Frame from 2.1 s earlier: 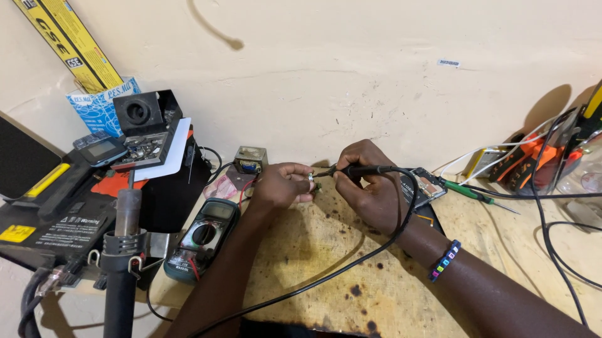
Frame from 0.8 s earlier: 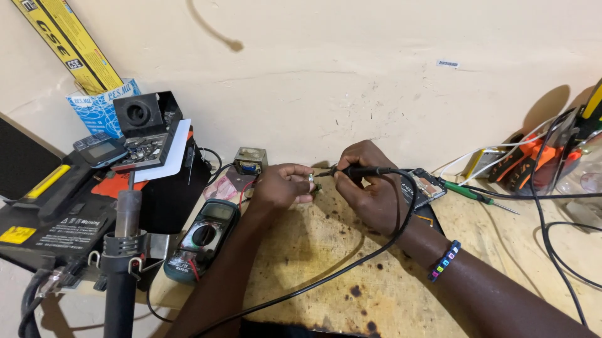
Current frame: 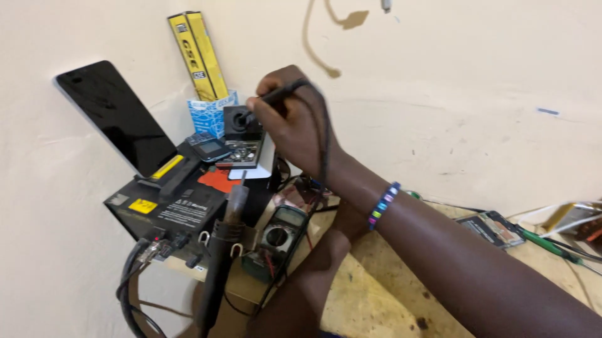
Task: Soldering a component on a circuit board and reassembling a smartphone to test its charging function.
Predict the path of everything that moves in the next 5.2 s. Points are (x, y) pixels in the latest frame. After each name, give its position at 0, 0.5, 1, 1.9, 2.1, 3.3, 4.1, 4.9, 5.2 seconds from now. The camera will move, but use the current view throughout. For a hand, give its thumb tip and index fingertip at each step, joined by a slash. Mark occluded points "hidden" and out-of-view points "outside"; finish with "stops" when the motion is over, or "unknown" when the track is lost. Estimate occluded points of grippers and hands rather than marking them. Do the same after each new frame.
black soldering iron: (271, 99) (253, 122) (139, 136) stops
small green circuit board: (360, 193) (369, 194) (381, 196) (438, 182) (441, 181) (376, 203) (367, 197) (349, 223) (349, 222)
smartphone with exposed battery: (489, 231) (489, 231) (489, 231) (488, 225) (493, 225) (345, 185) (333, 187) (330, 193) (330, 194)
left hand: (353, 196)/(352, 179) (356, 197)/(353, 175) (373, 198)/(366, 173) (442, 244)/(409, 211) (449, 239)/(411, 212) (338, 165)/(315, 152) (333, 173)/(315, 152) (332, 173)/(326, 161) (332, 171)/(334, 162)
right hand: (243, 106)/(254, 97) (254, 129)/(249, 108) (392, 187)/(380, 173) (438, 175)/(433, 170) (442, 172)/(436, 166) (386, 197)/(384, 181) (376, 199)/(373, 189) (365, 218)/(354, 215) (366, 218)/(353, 213)

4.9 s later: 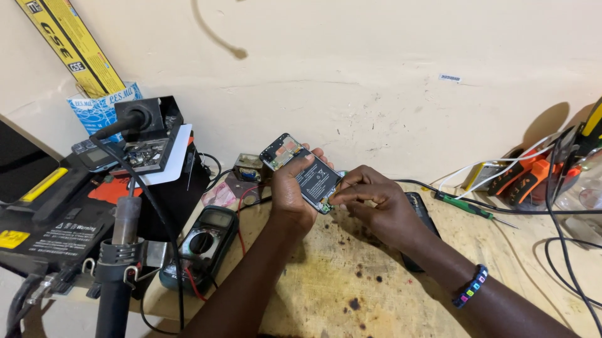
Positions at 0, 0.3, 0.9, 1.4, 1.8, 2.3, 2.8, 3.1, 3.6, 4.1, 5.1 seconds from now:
right hand: (342, 201)/(331, 198) (343, 201)/(330, 196) (339, 204)/(330, 199) (335, 202)/(326, 199) (330, 209)/(323, 205) (328, 211)/(321, 208) (325, 215)/(327, 199) (328, 211)/(327, 200) (332, 208)/(328, 202) (331, 208)/(327, 206) (330, 213)/(323, 203)

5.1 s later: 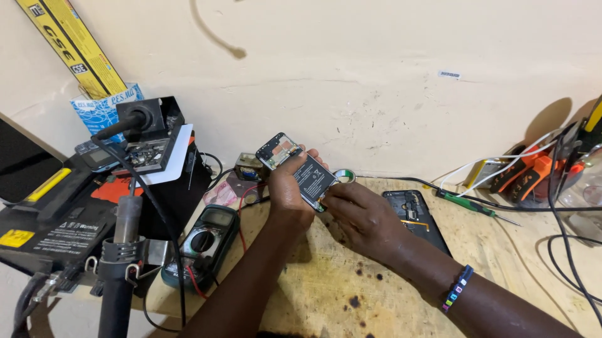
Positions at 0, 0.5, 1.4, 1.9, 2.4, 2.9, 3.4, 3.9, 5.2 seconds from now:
smartphone with exposed battery: (298, 173) (299, 173) (299, 176) (298, 175) (297, 175) (296, 171) (299, 171) (300, 170) (320, 162)
left hand: (306, 154)/(305, 151) (305, 157)/(305, 151) (303, 161)/(312, 158) (303, 159)/(311, 156) (299, 154)/(307, 151) (297, 153)/(302, 150) (296, 153)/(307, 146) (296, 152)/(306, 148) (348, 160)/(335, 152)
right hand: (330, 212)/(323, 201) (327, 208)/(323, 198) (321, 218)/(317, 203) (322, 215)/(320, 200) (323, 214)/(320, 204) (337, 199)/(327, 184) (340, 192)/(333, 189) (330, 202)/(327, 196) (476, 143)/(502, 136)

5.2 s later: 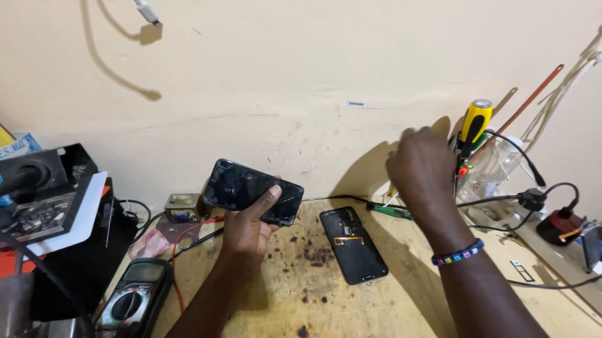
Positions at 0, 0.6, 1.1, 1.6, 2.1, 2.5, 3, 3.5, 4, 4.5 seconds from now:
smartphone with exposed battery: (254, 192) (257, 193) (257, 194) (260, 194) (241, 188) (239, 189) (235, 189) stops
black charging cable: (499, 136) (486, 133) (411, 108) (446, 82) (366, 118) (333, 140) (306, 172) (288, 193) stops
left hand: (281, 188)/(268, 180) (279, 191)/(267, 176) (280, 184)/(267, 172) (282, 189)/(269, 176) (264, 179)/(259, 175) (260, 177)/(250, 174) (253, 174)/(251, 174) (250, 173)/(244, 168) (249, 175)/(241, 168) (253, 178)/(245, 168)
right hand: (391, 157)/(409, 149) (435, 157)/(441, 141) (395, 131)/(389, 120) (431, 117)/(434, 85) (356, 148)/(358, 138) (335, 163)/(332, 151) (320, 174)/(303, 154) (298, 181)/(287, 179) (302, 180)/(291, 175) (300, 182)/(296, 196)

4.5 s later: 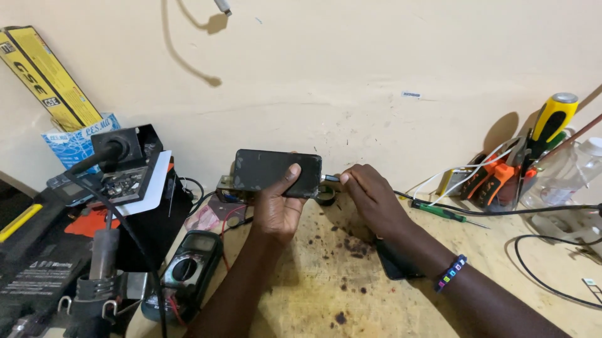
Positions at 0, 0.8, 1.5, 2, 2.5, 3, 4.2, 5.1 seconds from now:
left hand: (298, 166)/(291, 156) (301, 173)/(290, 160) (305, 169)/(290, 158) (307, 170)/(290, 159) (308, 171)/(292, 158) stops

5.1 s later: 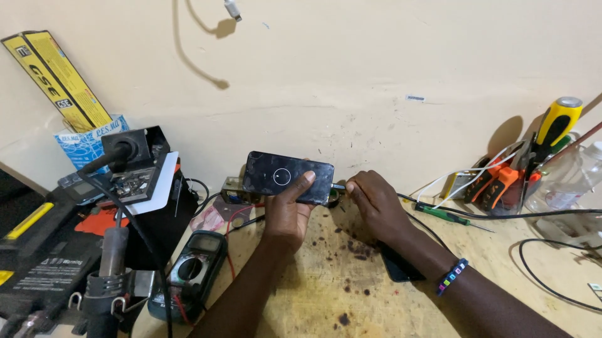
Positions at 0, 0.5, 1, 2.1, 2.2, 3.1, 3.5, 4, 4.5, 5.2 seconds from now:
right hand: (350, 179)/(347, 195) (351, 181)/(349, 196) (348, 179)/(342, 183) (359, 187)/(350, 181) (356, 188)/(347, 182) (344, 191)/(341, 183) stops

